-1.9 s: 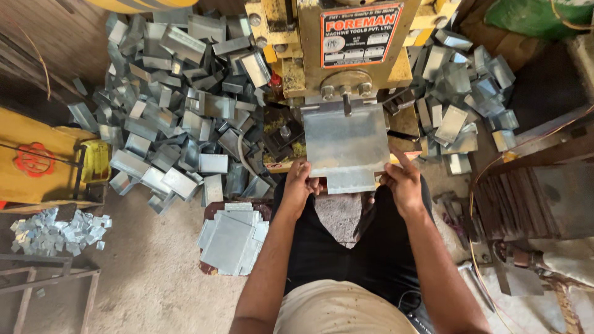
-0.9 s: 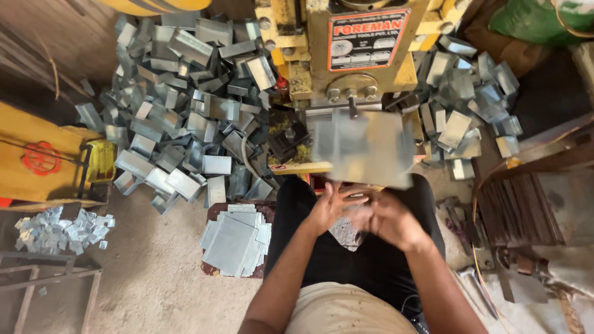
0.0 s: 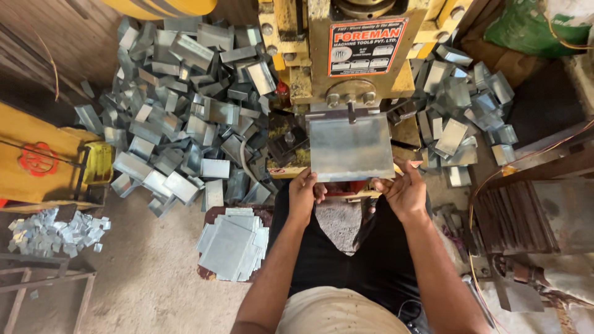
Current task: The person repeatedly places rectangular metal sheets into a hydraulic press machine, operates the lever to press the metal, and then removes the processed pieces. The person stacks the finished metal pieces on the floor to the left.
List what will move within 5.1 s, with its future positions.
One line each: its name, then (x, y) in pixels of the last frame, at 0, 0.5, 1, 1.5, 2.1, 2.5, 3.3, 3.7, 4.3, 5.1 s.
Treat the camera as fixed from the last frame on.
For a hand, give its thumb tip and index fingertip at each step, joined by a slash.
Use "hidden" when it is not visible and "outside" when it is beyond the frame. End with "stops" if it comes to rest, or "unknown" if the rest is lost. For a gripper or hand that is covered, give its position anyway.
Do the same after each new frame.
notched galvanized metal sheet: (350, 147) (352, 145) (352, 142) (350, 144) (345, 141) (348, 142) (356, 162) (348, 135) (346, 128) (347, 148)
left hand: (314, 172)/(323, 167) (301, 168)/(320, 170) (304, 163)/(336, 179) (328, 174)/(331, 171) (316, 179)/(324, 180) (344, 192)/(347, 196) (300, 155)/(333, 165) (319, 159)/(315, 151) (316, 157)/(308, 141) (326, 176)/(309, 156)
right hand: (409, 161)/(389, 157) (419, 157)/(390, 155) (396, 144)/(390, 141) (361, 174)/(350, 176) (357, 169)/(349, 174) (360, 171)/(355, 171) (397, 154)/(389, 150) (362, 157)/(381, 136) (368, 153)/(381, 135) (391, 152)/(388, 147)

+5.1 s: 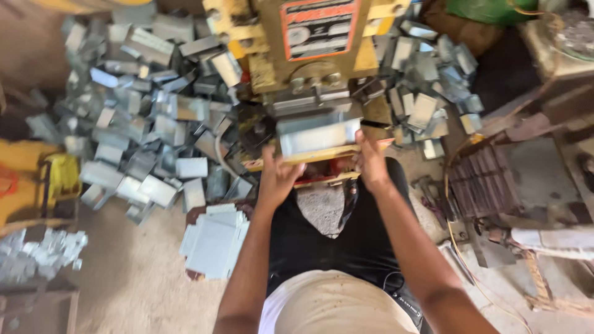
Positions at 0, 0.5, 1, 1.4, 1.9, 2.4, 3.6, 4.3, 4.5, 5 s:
notched galvanized metal sheet: (318, 135) hidden hidden hidden (436, 27) stops
notched galvanized metal sheet: (211, 246) (211, 246) (210, 250) (199, 243) (294, 180) (319, 138) (346, 131) (320, 136) (319, 139) (326, 127)
left hand: (301, 166)/(282, 148) (221, 229)/(213, 228) (218, 264)/(211, 283) (195, 245)/(196, 250) (263, 193)/(267, 191) (290, 163)/(289, 165) (296, 170)/(319, 158) (290, 167)/(296, 163) (286, 166)/(294, 162) (275, 160)/(291, 156)
right hand: (361, 135)/(358, 130) (452, 141)/(436, 131) unknown

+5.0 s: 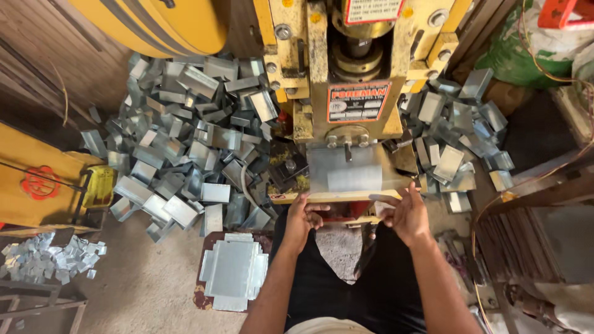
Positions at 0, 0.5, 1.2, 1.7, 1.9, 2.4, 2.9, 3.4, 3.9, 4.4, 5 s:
notched galvanized metal sheet: (351, 169) (357, 168) (338, 170) (341, 170) (340, 169) (342, 160) (359, 201) (336, 159) (341, 162) (347, 157) (377, 211)
left hand: (300, 194)/(315, 192) (322, 196)/(338, 198) (313, 197)/(315, 191) (323, 210)/(330, 209) (336, 220)/(343, 219) (348, 176)/(351, 191) (311, 184)/(329, 193) (315, 192)/(303, 178) (314, 188)/(305, 174) (327, 183)/(303, 165) (321, 252)/(322, 237)
right hand: (412, 181)/(384, 183) (398, 174)/(394, 171) (353, 201)/(349, 200) (355, 199)/(354, 200) (356, 199)/(356, 199) (370, 201)/(369, 203) (409, 185)/(384, 173) (356, 189)/(374, 164) (364, 185)/(376, 168) (367, 179)/(386, 164) (423, 210)/(406, 202)

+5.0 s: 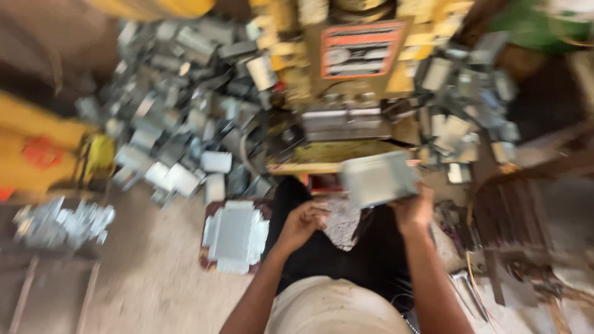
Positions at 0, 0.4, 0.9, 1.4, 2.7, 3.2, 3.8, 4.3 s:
notched galvanized metal sheet: (379, 179) hidden hidden hidden (419, 79) stops
notched galvanized metal sheet: (232, 235) (223, 237) (226, 233) (227, 233) (345, 153) (343, 143) (345, 142) (347, 147)
left hand: (320, 218)/(322, 203) (251, 237)/(238, 227) (265, 239)/(262, 221) (236, 248)/(212, 260) (315, 177)/(316, 172) (302, 159)/(315, 165) (295, 162)/(322, 161) (336, 169)/(338, 167)
right hand: (426, 179)/(409, 171) (476, 171)/(470, 174) (450, 193)/(432, 208) (421, 182)/(406, 191) (380, 179)/(377, 167) (385, 165)/(386, 152) (394, 138)/(385, 137) (384, 207)/(371, 207)

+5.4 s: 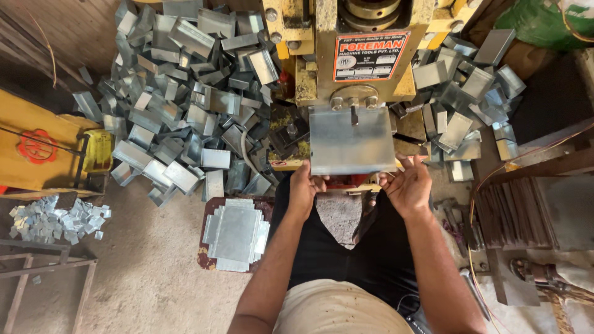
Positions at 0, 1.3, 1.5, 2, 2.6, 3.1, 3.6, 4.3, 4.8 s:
notched galvanized metal sheet: (351, 140) (351, 133) (348, 134) (347, 126) (356, 133) (352, 123) (356, 121) (352, 159) (383, 182)
left hand: (303, 160)/(322, 162) (327, 161)/(325, 153) (330, 173)/(333, 173) (351, 136)/(353, 151) (310, 159)/(325, 150) (321, 150)/(316, 136) (336, 152)/(309, 124) (303, 194)/(300, 180) (250, 243)/(236, 226)
right hand: (420, 154)/(392, 151) (363, 162)/(353, 167) (362, 163)/(356, 167) (387, 166)/(370, 169) (380, 154)/(393, 135) (372, 148)/(389, 127) (364, 146)/(391, 120) (387, 173)/(389, 168) (429, 188)/(423, 182)

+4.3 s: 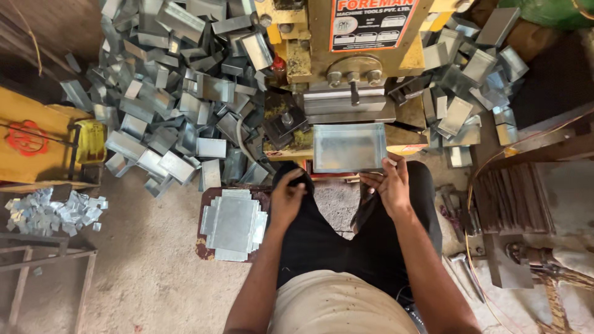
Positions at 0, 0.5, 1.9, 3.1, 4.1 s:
notched galvanized metal sheet: (349, 148) (381, 171) hidden hidden hidden
notched galvanized metal sheet: (232, 225) (232, 225) (228, 231) (356, 137) (365, 116)
left hand: (300, 185)/(297, 171) (248, 235)/(234, 219) (221, 246)/(213, 255) (324, 163)/(325, 158) (291, 144)/(316, 141)
right hand: (385, 162)/(387, 157) (427, 175)/(421, 169) (409, 172)/(398, 174) (388, 166)/(390, 154) (428, 135)/(403, 128)

